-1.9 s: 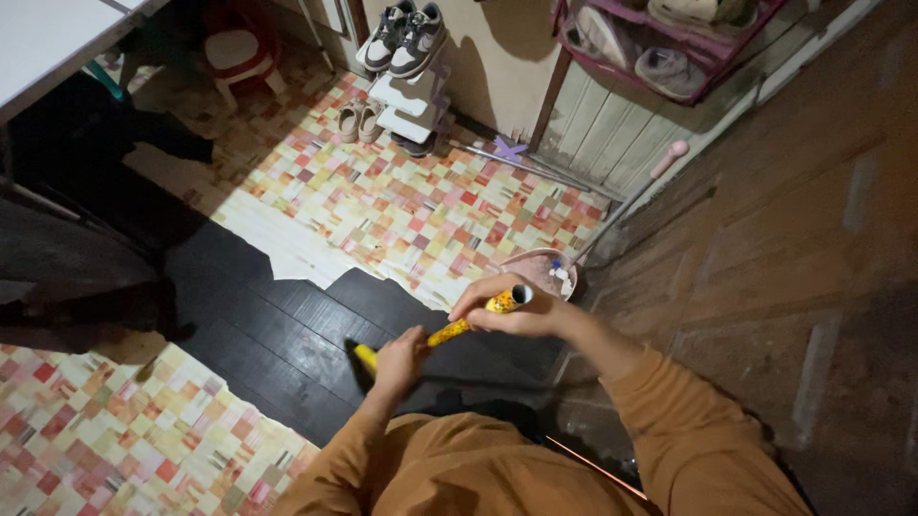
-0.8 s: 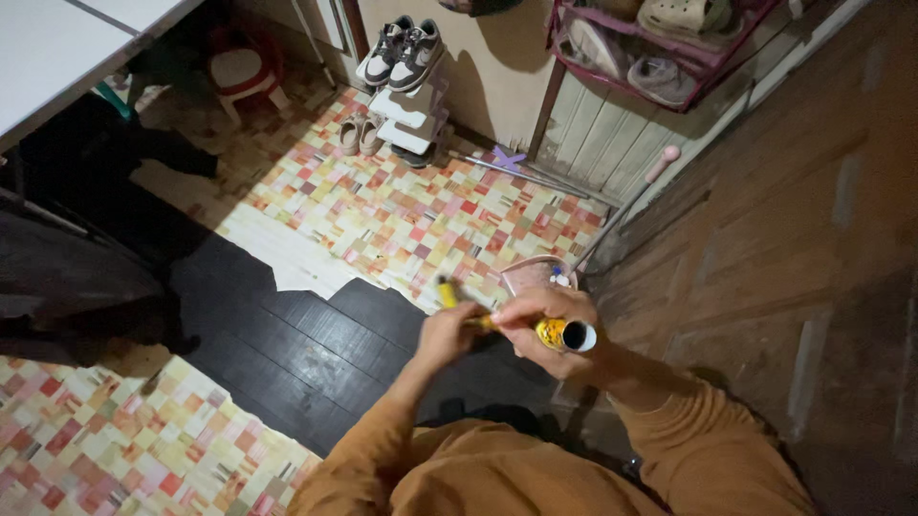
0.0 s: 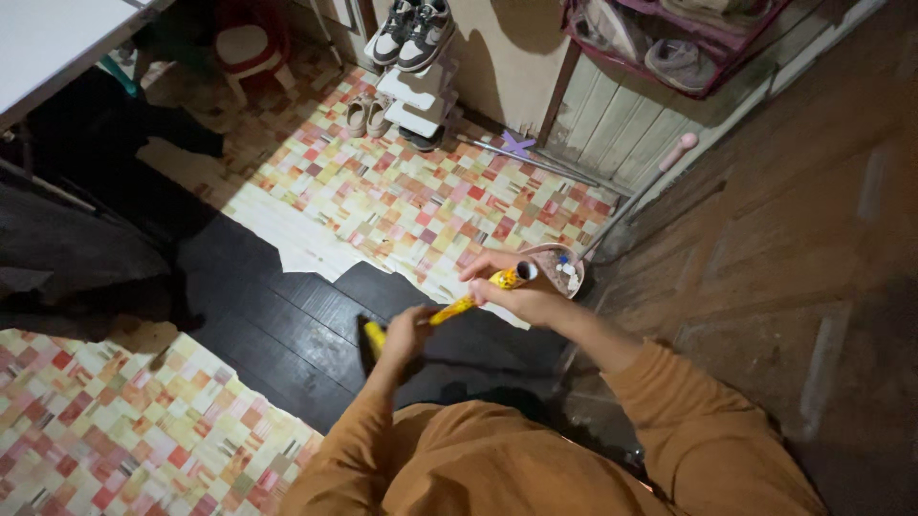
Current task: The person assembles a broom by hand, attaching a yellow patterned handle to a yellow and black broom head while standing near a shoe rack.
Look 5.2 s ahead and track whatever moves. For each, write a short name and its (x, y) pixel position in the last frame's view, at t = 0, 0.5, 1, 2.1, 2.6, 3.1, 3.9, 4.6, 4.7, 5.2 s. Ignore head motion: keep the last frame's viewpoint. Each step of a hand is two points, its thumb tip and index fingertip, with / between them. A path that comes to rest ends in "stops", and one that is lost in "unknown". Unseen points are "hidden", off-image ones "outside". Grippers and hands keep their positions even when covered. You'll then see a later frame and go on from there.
yellow broom with patterned handle: (438, 317) (501, 299) (464, 308) (506, 288) (505, 308) (418, 315) (502, 285) (445, 305) (419, 309) (452, 309)
left hand: (430, 325)/(437, 306) (513, 289)/(515, 275) (456, 317)/(457, 299) (497, 299)/(503, 283) (515, 323)/(513, 298) (411, 324)/(408, 317) (505, 292)/(503, 283) (439, 316)/(436, 301) (411, 318)/(409, 307) (446, 316)/(448, 303)
right hand: (476, 286)/(467, 281) (478, 313)/(464, 306) (534, 286)/(517, 260) (529, 258)/(517, 262) (511, 319)/(508, 290) (478, 257)/(469, 248) (508, 272)/(494, 261) (523, 251)/(522, 240) (489, 255)/(483, 246) (480, 277)/(472, 271)

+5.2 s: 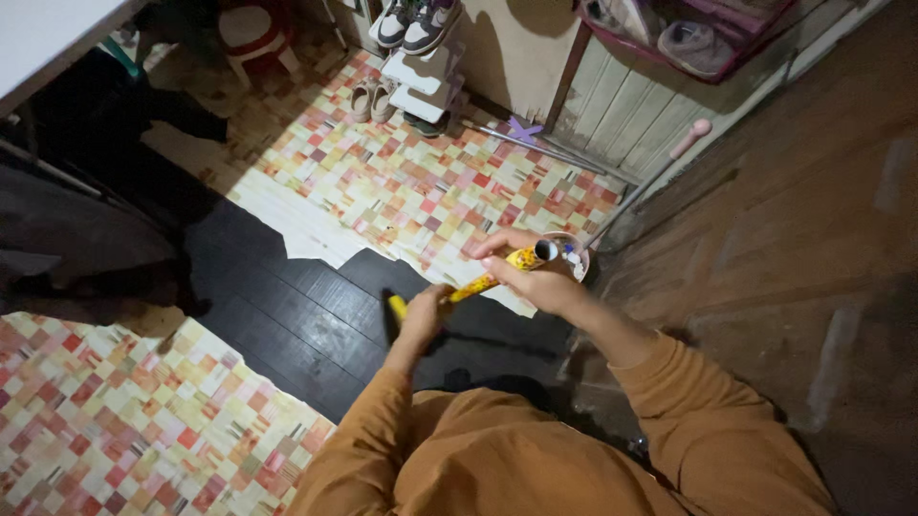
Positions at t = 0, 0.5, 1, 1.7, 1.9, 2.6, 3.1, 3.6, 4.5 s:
yellow broom with patterned handle: (458, 295) (505, 297) (462, 285) (434, 308) (471, 281) (510, 285) (422, 294) (451, 290) (497, 285)
left hand: (451, 303)/(453, 290) (504, 294)/(513, 281) (455, 296)/(456, 280) (431, 312)/(428, 305) (463, 289)/(464, 278) (514, 302)/(514, 278) (418, 306)/(414, 292) (449, 300)/(445, 285) (501, 294)/(501, 275)
right hand: (486, 263)/(478, 257) (472, 319)/(461, 315) (539, 229)/(537, 223) (479, 269)/(469, 265) (501, 241)/(487, 235) (513, 298)/(506, 294) (481, 243)/(478, 238) (482, 254)/(474, 253) (466, 298)/(460, 288)

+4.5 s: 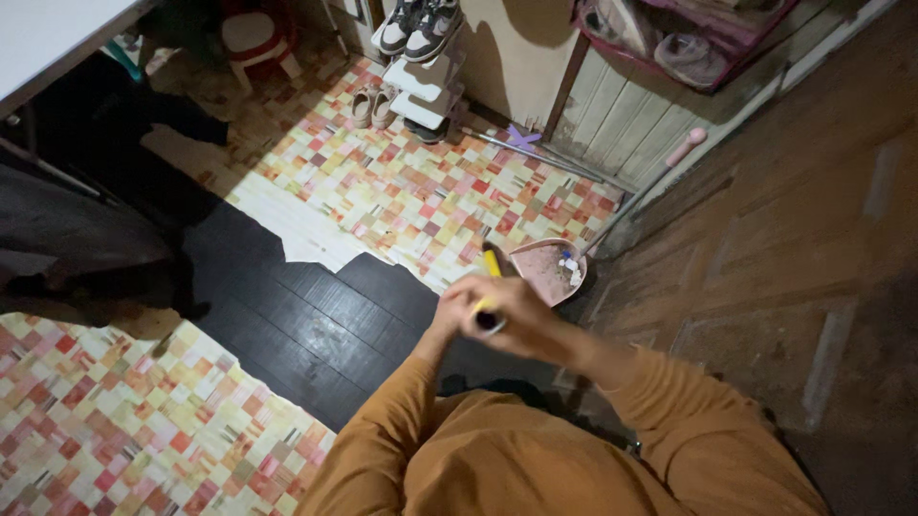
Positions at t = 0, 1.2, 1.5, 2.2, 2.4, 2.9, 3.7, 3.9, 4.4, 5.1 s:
yellow broom with patterned handle: (489, 294) (468, 293) (491, 287) (439, 299) (404, 328) (464, 305) (517, 299) (450, 299) (440, 329) (429, 303)
left hand: (493, 303)/(493, 285) (473, 305)/(471, 285) (501, 299)/(500, 277) (438, 314)/(431, 296) (404, 335)/(398, 322) (456, 308)/(460, 296) (508, 311)/(507, 292) (438, 317)/(439, 298) (440, 337)/(436, 326) (435, 318)/(432, 300)
right hand: (458, 306)/(451, 297) (486, 267)/(486, 256) (473, 305)/(467, 300) (505, 252)/(511, 241) (453, 290)/(452, 284) (476, 303)/(469, 294) (556, 304)/(560, 293) (515, 268)/(512, 259) (468, 313)/(457, 311) (425, 289)/(411, 281)

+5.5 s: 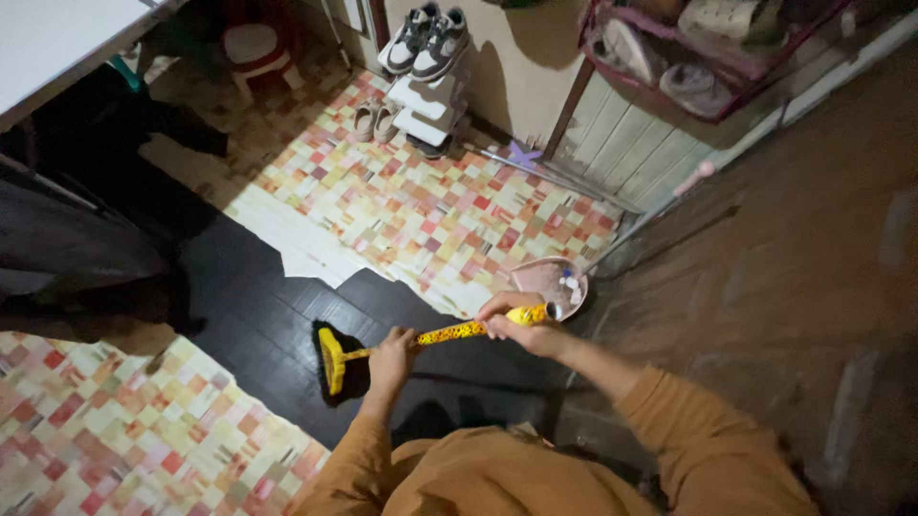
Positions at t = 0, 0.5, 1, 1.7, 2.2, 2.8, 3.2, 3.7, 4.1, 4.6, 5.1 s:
yellow broom with patterned handle: (423, 340) (512, 332) (506, 331) (433, 349) (498, 331) (493, 331) (418, 352) (467, 336) (499, 328) (492, 336) (423, 351)
left hand: (422, 343)/(424, 331) (504, 335)/(510, 322) (489, 342)/(493, 323) (431, 359)/(431, 339) (505, 337)/(506, 326) (484, 341)/(481, 323) (425, 349)/(421, 333) (465, 345)/(464, 328) (490, 336)/(501, 320) (492, 346)/(495, 325) (431, 348)/(427, 331)
right hand: (490, 325)/(481, 321) (527, 366)/(512, 362) (560, 324)/(548, 316) (459, 322)/(446, 324) (461, 351)/(448, 349) (530, 322)/(518, 316) (464, 319)/(457, 321) (492, 314)/(482, 316) (462, 363)/(453, 360) (509, 351)/(503, 348) (468, 319)/(461, 316)

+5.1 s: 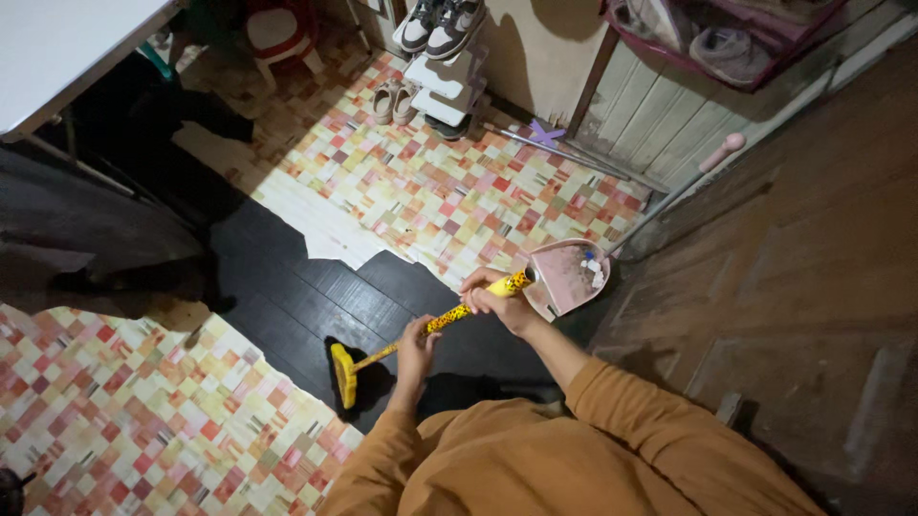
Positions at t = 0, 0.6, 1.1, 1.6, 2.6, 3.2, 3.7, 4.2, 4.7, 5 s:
yellow broom with patterned handle: (430, 325) (481, 309) (483, 307) (468, 313) (489, 310) (487, 305) (415, 330) (471, 307) (494, 312) (507, 317)
left hand: (440, 322)/(436, 305) (492, 313)/(491, 293) (481, 314)/(494, 298) (469, 323)/(466, 304) (505, 327)/(509, 312) (496, 322)/(487, 299) (432, 326)/(422, 307) (478, 310)/(481, 293) (493, 308)/(501, 294) (501, 319)/(503, 300)
right hand: (474, 292)/(467, 290) (491, 308)/(475, 307) (422, 345)/(414, 343) (493, 302)/(483, 294) (464, 331)/(455, 332) (485, 304)/(472, 304) (453, 311)/(443, 313) (478, 299)/(466, 302) (427, 359)/(423, 350) (471, 320)/(459, 319)

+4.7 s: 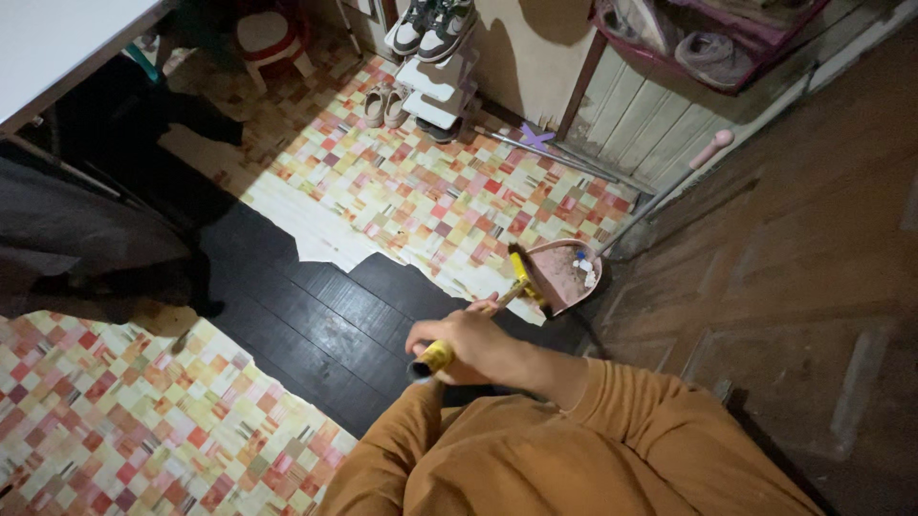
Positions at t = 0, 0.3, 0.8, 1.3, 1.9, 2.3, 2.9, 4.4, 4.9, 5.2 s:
yellow broom with patterned handle: (486, 311) (499, 315) (422, 329) (458, 320) (490, 312) (457, 309) (447, 320) (412, 328) (483, 306) (494, 262)
left hand: (485, 309)/(494, 294) (493, 319)/(495, 301) (443, 329)/(431, 317) (471, 325)/(466, 306) (482, 320)/(495, 306) (459, 322)/(453, 302) (444, 329)/(449, 310) (423, 325)/(416, 310) (502, 324)/(506, 306) (440, 276)/(434, 251)
right hand: (420, 356)/(416, 348) (464, 315)/(452, 314) (456, 292)/(447, 296) (464, 304)/(452, 307) (418, 361)/(406, 349) (488, 268)/(475, 269) (455, 303)/(444, 307) (437, 305)/(428, 307) (455, 307)/(446, 305) (468, 265)/(461, 245)

